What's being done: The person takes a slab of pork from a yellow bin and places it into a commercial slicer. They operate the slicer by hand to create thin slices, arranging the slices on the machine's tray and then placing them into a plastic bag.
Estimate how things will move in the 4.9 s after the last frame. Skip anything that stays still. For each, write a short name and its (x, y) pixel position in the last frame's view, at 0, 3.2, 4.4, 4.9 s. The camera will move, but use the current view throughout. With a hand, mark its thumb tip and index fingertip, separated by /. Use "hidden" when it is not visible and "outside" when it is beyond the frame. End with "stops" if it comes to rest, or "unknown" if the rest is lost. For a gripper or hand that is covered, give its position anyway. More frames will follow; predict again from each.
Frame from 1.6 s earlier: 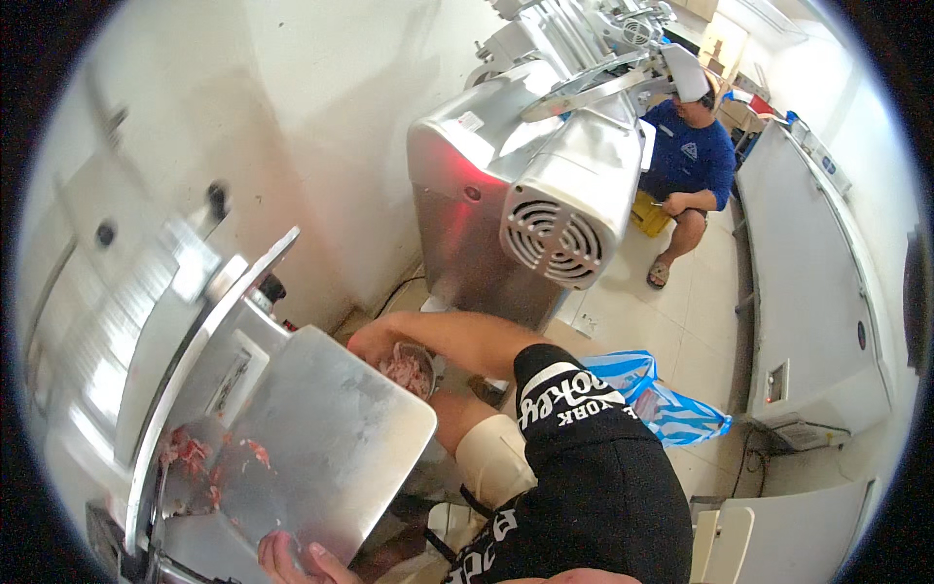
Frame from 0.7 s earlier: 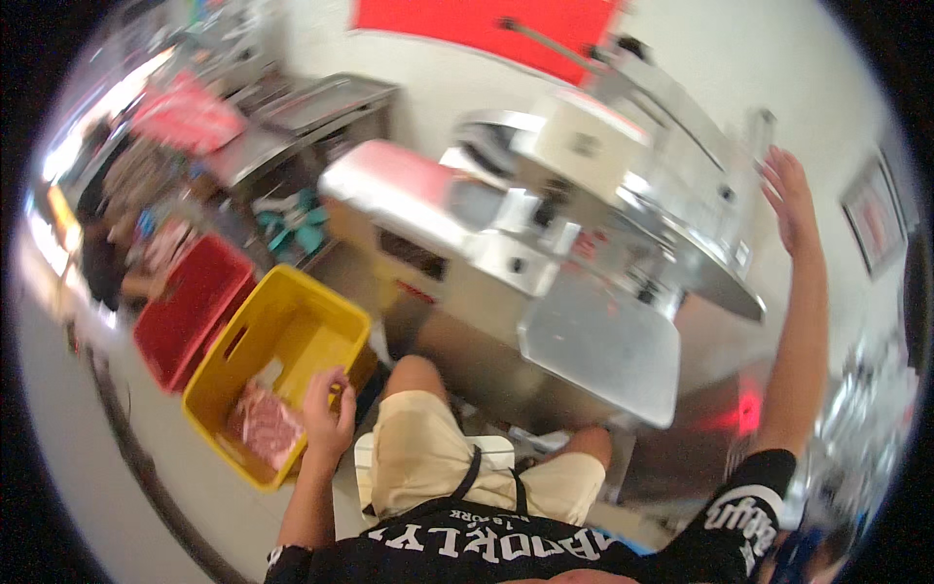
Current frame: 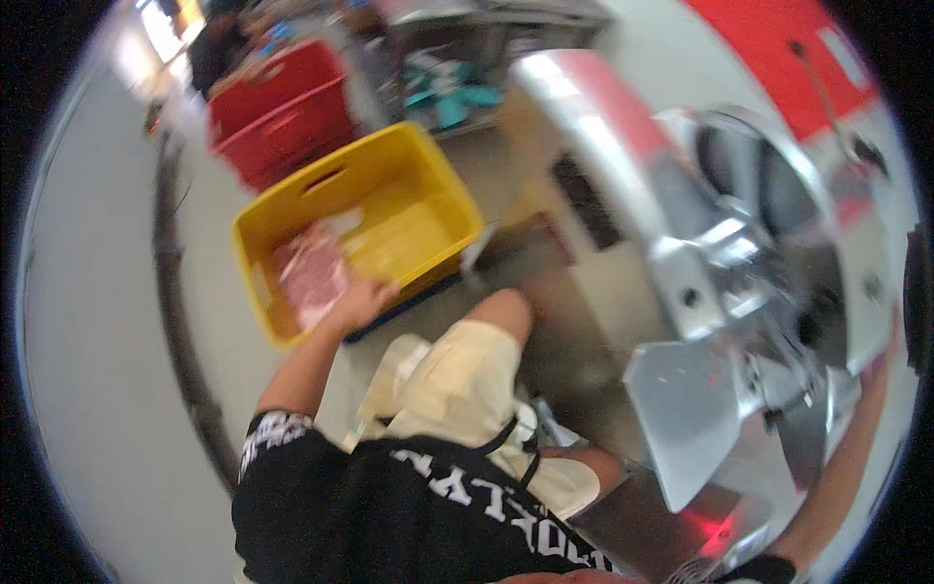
slab of raw pork: (311, 274) (339, 256) (282, 189) (555, 510)
left hand: (390, 285)/(380, 284) (295, 228)/(307, 215) (197, 231)/(222, 185) (151, 24)/outside
right hand: (879, 298)/(874, 299) (739, 578)/(758, 546) (352, 326)/(397, 225) outside

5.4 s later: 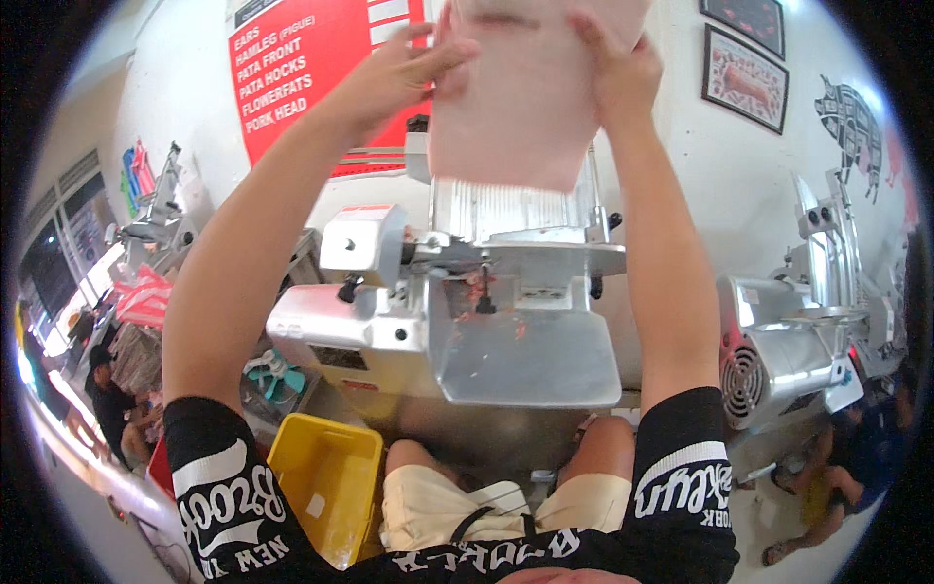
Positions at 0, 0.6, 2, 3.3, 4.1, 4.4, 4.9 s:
slab of raw pork: (518, 95) (522, 158) (520, 195) stops
metal slicer pusher plate: hidden hidden (546, 114) (528, 117) stops
stack of thin pork slices: hidden hidden hidden hidden hidden (493, 274) (503, 315)
left hand: (468, 53)/(443, 55) (509, 104)/(488, 101) (374, 136)/(353, 175) (374, 359)/(390, 348) (476, 272)/(483, 270) (477, 270)/(486, 270) (507, 303)/(508, 303)
right hand: (567, 21)/(600, 29) (552, 164)/(541, 170) (549, 94)/(554, 92) (620, 334)/(612, 341) (590, 367)/(578, 372) (591, 370)/(580, 373) (622, 331)/(622, 331)

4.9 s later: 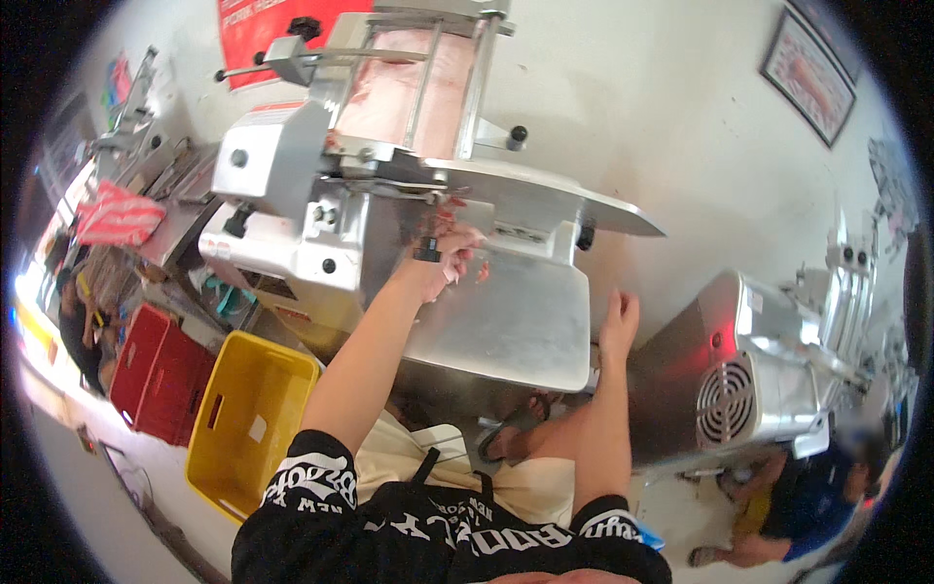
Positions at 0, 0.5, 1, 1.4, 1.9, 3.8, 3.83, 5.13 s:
stack of thin pork slices: (461, 251) (517, 306) (493, 311) (517, 315) stops
thin pork slice: hidden hidden (455, 245) (518, 267) hidden hidden hidden hidden
left hand: (471, 234)/(473, 233) (460, 224)/(463, 222) (437, 196)/(448, 198) (517, 276)/(518, 268) (442, 192)/(452, 194) (524, 273)/(527, 260) (530, 277)/(531, 264) (510, 279)/(508, 264)
right hand: (604, 292)/(605, 291) (533, 304)/(537, 283) (510, 319)/(507, 292) (536, 277)/(538, 265) (503, 327)/(504, 291) (534, 276)/(538, 254) (535, 279)/(539, 258) (535, 286)/(547, 262)

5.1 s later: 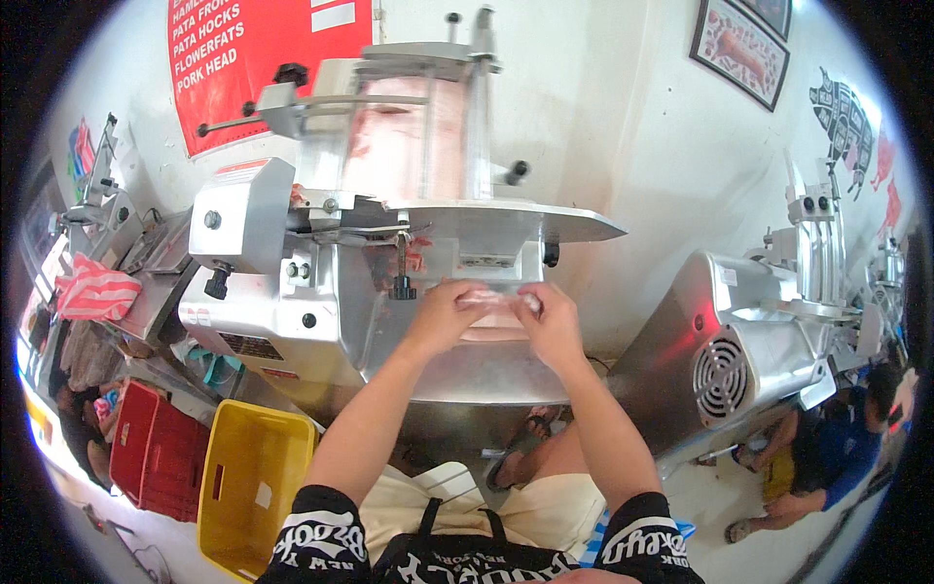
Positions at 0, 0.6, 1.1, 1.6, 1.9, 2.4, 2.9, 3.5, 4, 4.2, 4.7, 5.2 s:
thin pork slice: hidden (422, 241) (453, 278) hidden hidden hidden hidden hidden hidden hidden hidden hidden
thin pork slice: hidden hidden hidden hidden (414, 244) (493, 294) hidden hidden hidden hidden hidden hidden
left hand: (488, 309)/(484, 295) (414, 226)/(420, 227) (453, 275)/(457, 261) (453, 302)/(452, 287) (407, 232)/(418, 228) (495, 300)/(497, 288) (411, 231)/(422, 231) (429, 274)/(434, 266) (417, 263)/(416, 252) (385, 221)/(402, 219) (391, 253)/(408, 247) (420, 286)/(420, 275)
right hand: (513, 312)/(520, 287) (489, 345)/(467, 317) (537, 313)/(524, 302) (540, 316)/(546, 287) (490, 352)/(489, 315) (502, 300)/(507, 272) (486, 356)/(483, 317) (506, 318)/(510, 282) (486, 342)/(482, 317) (476, 350)/(480, 320) (472, 320)/(484, 288) (499, 319)/(506, 291)

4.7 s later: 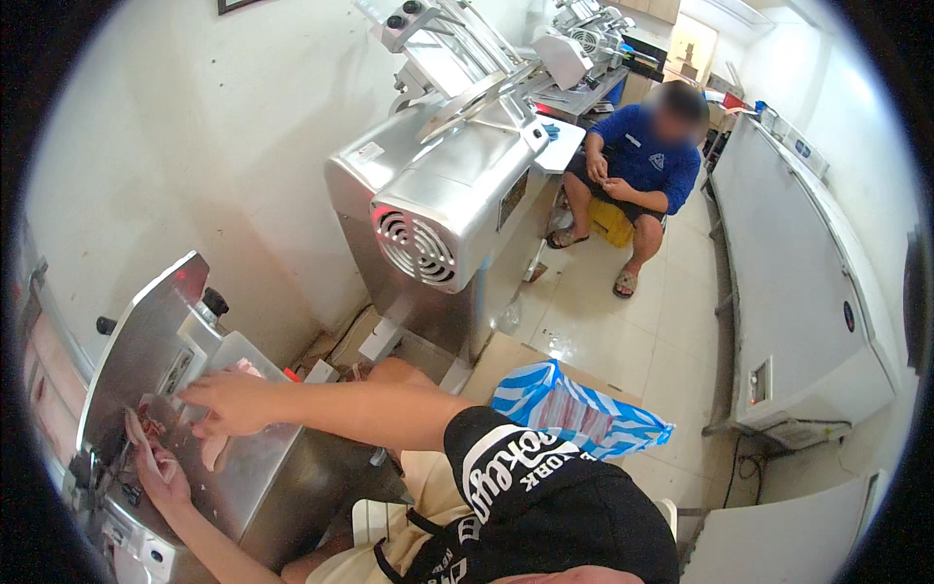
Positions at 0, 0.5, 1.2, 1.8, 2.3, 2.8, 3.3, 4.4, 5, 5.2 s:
bunch of thin pork slices: hidden hidden (154, 412) (176, 423) (162, 402) (154, 402) (152, 426) (171, 416) (155, 406) (154, 424)
left hand: (139, 444)/(142, 425) (169, 447)/(163, 438) (144, 421)/(153, 412) (139, 404)/(134, 398) (138, 392)/(133, 386) (148, 419)/(158, 407) (136, 421)/(139, 412) (135, 400)/(130, 398) (140, 399)/(147, 399) (134, 424)/(132, 422)
right hand: (206, 434)/(189, 401) (219, 409)/(200, 385) (181, 447)/(156, 433) (193, 454)/(170, 440) (189, 417)/(153, 409) (185, 442)/(160, 426) (166, 445)/(128, 402) (167, 422)/(135, 400) (188, 452)/(168, 439) (184, 434)/(158, 418)

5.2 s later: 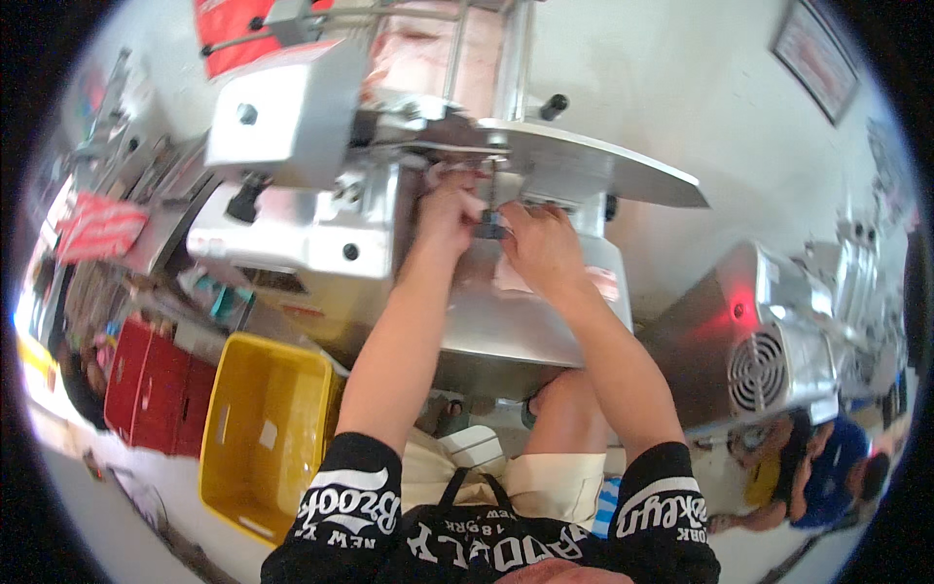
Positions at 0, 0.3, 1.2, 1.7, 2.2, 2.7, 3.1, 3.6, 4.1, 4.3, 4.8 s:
bunch of thin pork slices: (489, 197) (561, 249) hidden hidden hidden hidden hidden hidden hidden hidden hidden
thin pork slice: hidden hidden hidden hidden (462, 221) (553, 259) hidden hidden hidden hidden hidden
thin pork slice: hidden hidden hidden hidden hidden hidden (475, 162) (483, 196) hidden hidden hidden
left hand: (466, 170)/(463, 167) (521, 233)/(522, 229) (550, 231)/(549, 218) (465, 162)/(470, 158) (450, 179)/(464, 179) (523, 251)/(514, 235) (463, 150)/(472, 151) (475, 195)/(481, 190) (443, 197)/(446, 189) (422, 166)/(435, 164) (488, 192)/(500, 188)
right hand: (508, 239)/(506, 203) (601, 250)/(601, 234) (571, 242)/(573, 207) (544, 299)/(546, 260) (550, 300)/(552, 256) (595, 258)/(601, 242) (549, 298)/(552, 255) (562, 278)/(576, 232) (547, 257)/(555, 237) (523, 308)/(516, 277) (565, 253)/(575, 215)

